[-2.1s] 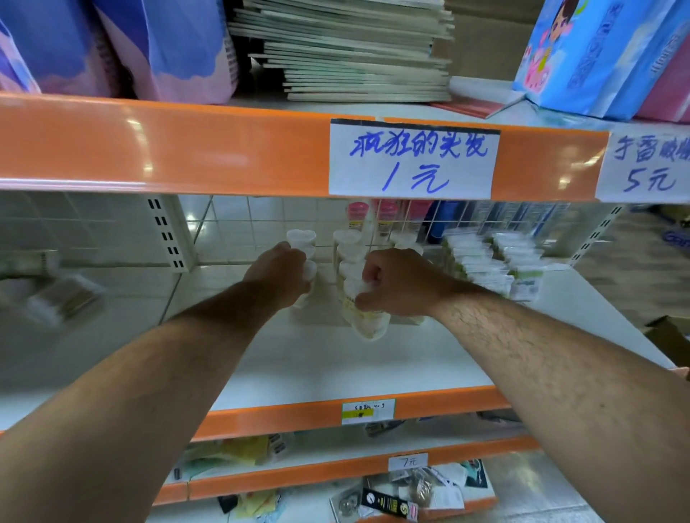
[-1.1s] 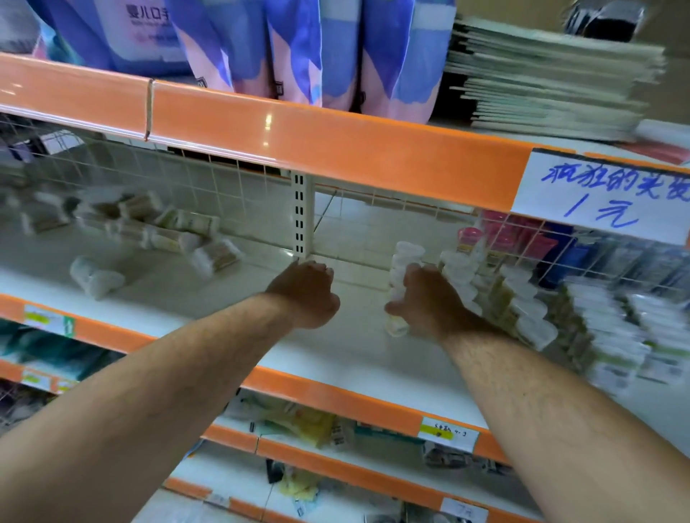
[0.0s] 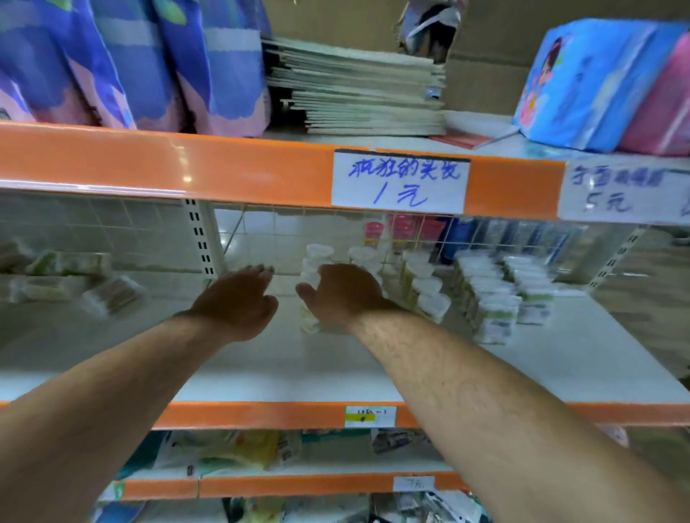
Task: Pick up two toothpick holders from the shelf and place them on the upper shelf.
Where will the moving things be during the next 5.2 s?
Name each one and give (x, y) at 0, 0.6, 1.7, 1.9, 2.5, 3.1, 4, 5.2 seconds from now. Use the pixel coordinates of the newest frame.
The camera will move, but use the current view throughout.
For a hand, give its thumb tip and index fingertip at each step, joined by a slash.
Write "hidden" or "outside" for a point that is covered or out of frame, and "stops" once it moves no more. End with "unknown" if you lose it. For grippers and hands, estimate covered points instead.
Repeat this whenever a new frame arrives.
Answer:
left hand: (271, 293)/(270, 261) (262, 306)/(250, 271) outside outside outside outside outside outside
right hand: (299, 280)/(320, 274) (293, 298)/(307, 289) outside outside outside outside outside outside

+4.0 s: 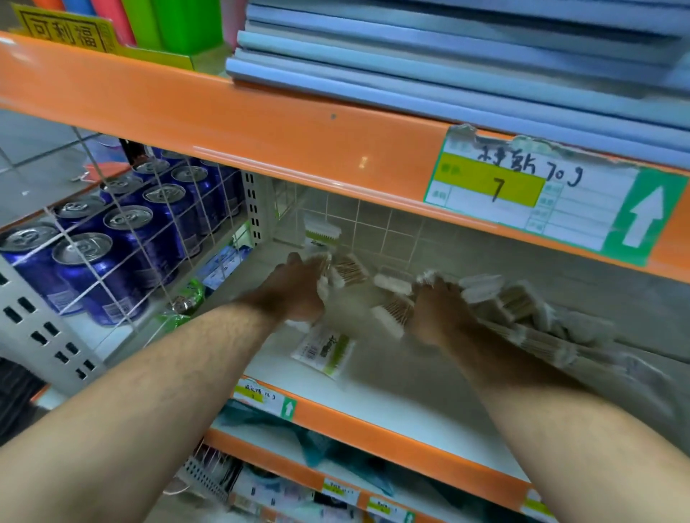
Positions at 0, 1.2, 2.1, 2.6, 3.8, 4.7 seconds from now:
clear toothpick holder with white lid: (319, 291) (346, 311) (352, 320) (347, 321) (341, 304) (465, 388)
clear toothpick holder with white lid: hidden (410, 323) (400, 324) (401, 323) (400, 320) (534, 441)
left hand: (316, 309)/(326, 266) (364, 310)/(374, 270) (355, 315)/(367, 287) (347, 322)/(362, 298) (352, 309)/(347, 274) (472, 397)/(484, 345)
right hand: (405, 317)/(419, 286) (391, 317)/(403, 273) (401, 332)/(396, 300) (402, 330)/(407, 314) (399, 324)/(411, 308) (532, 420)/(546, 418)

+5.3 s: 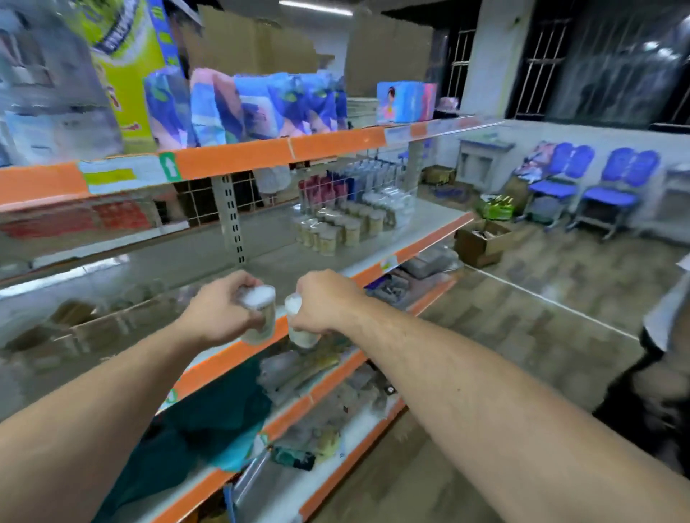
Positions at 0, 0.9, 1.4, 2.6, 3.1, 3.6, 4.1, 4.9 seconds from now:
clear toothpick holder with white lid: (258, 314) (418, 242) (386, 216) (283, 244) (279, 244) (278, 242) (283, 236) (279, 232)
clear toothpick holder with white lid: (301, 322) (444, 245) (404, 216) (352, 201) (347, 204) (349, 206) (337, 213) (295, 243)
left hand: (266, 322)/(264, 293) (425, 237)/(427, 221) (395, 208)/(394, 198) (291, 237)/(283, 224) (287, 236)/(274, 225) (285, 234)/(273, 224) (288, 235)/(279, 215) (278, 246)/(258, 238)
right hand: (298, 318)/(305, 309) (449, 238)/(448, 229) (407, 209)/(404, 202) (357, 201)/(360, 192) (350, 202)/(350, 195) (354, 203)/(353, 196) (341, 207)/(333, 202) (297, 240)/(294, 231)

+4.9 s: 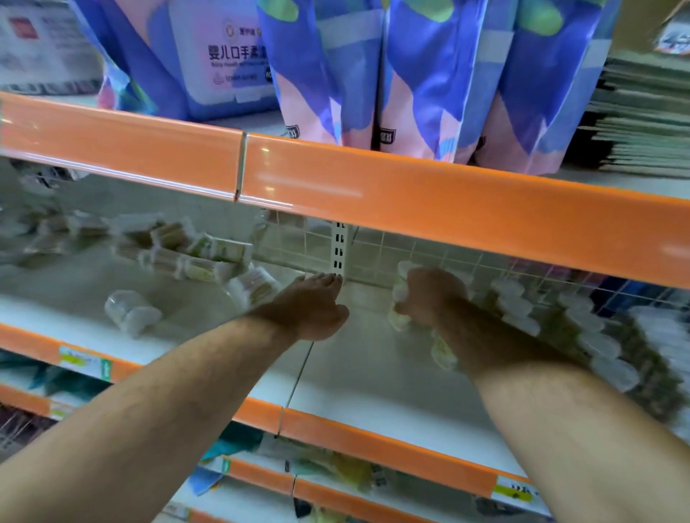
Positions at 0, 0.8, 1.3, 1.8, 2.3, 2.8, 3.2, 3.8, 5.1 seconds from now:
clear toothpick holder with white lid: (400, 307) (402, 298) (410, 296) stops
left hand: (344, 302)/(341, 270) (348, 302)/(346, 270) (402, 296)/(404, 266) (322, 346)/(315, 302) outside outside outside (34, 236)/(53, 224) (77, 266)/(107, 239)
right hand: (396, 307)/(410, 290) (393, 296)/(411, 280) (428, 314)/(434, 315) (364, 347)/(377, 335) (45, 410)/(95, 389) outside outside (73, 238)/(103, 240) (135, 272)/(146, 261)

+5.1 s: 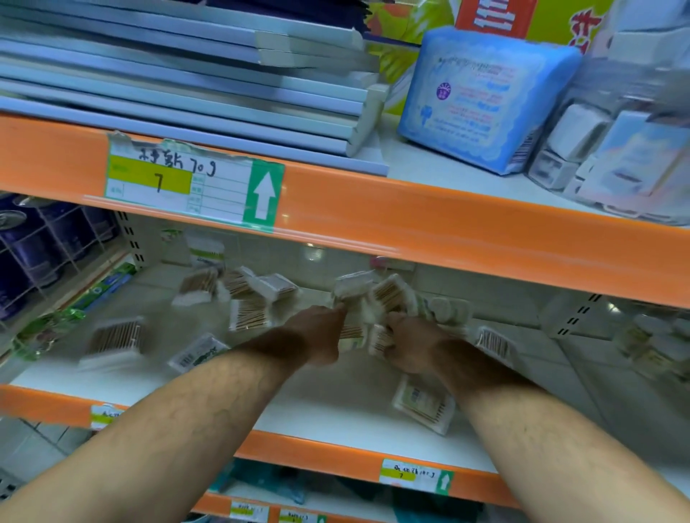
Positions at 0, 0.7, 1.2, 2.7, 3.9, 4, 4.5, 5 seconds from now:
clear toothpick holder with white lid: (350, 335) (337, 333) (334, 329) (323, 331) outside outside outside outside
clear toothpick holder with white lid: (381, 340) (394, 332) (388, 332) (368, 332) outside outside outside outside
left hand: (329, 348)/(340, 310) (350, 326)/(342, 301) (352, 315)/(341, 288) (338, 313)/(330, 291) outside outside outside outside
right hand: (391, 349)/(388, 332) (390, 340)/(390, 321) (378, 318)/(402, 330) (369, 320)/(372, 302) outside outside outside outside

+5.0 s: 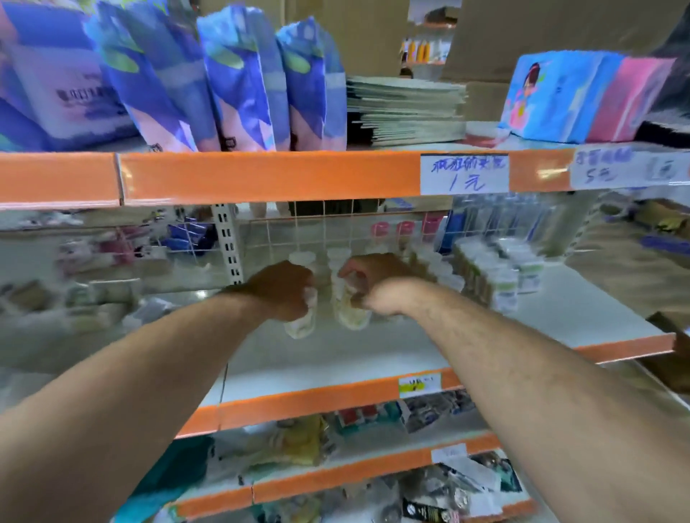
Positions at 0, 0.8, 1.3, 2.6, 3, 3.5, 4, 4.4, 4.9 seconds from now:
clear toothpick holder with white lid: (302, 314) (313, 296) (313, 292) (310, 288) (300, 286) (300, 286) (300, 286) (300, 286) hidden
clear toothpick holder with white lid: (353, 305) (372, 295) (357, 293) (339, 297) (307, 315) (299, 312) (296, 314) hidden hidden
left hand: (304, 300)/(308, 294) (306, 290)/(311, 278) (309, 283)/(311, 289) (302, 284)/(298, 263) (249, 302)/(251, 270) (232, 312)/(235, 280) (244, 304)/(247, 276) (181, 311)/(169, 275) outside
right hand: (353, 300)/(340, 273) (370, 291)/(353, 268) (361, 291)/(344, 267) (338, 297)/(327, 270) (309, 306)/(299, 296) (306, 300)/(297, 292) (281, 303)/(297, 286) (192, 305)/(200, 284) outside

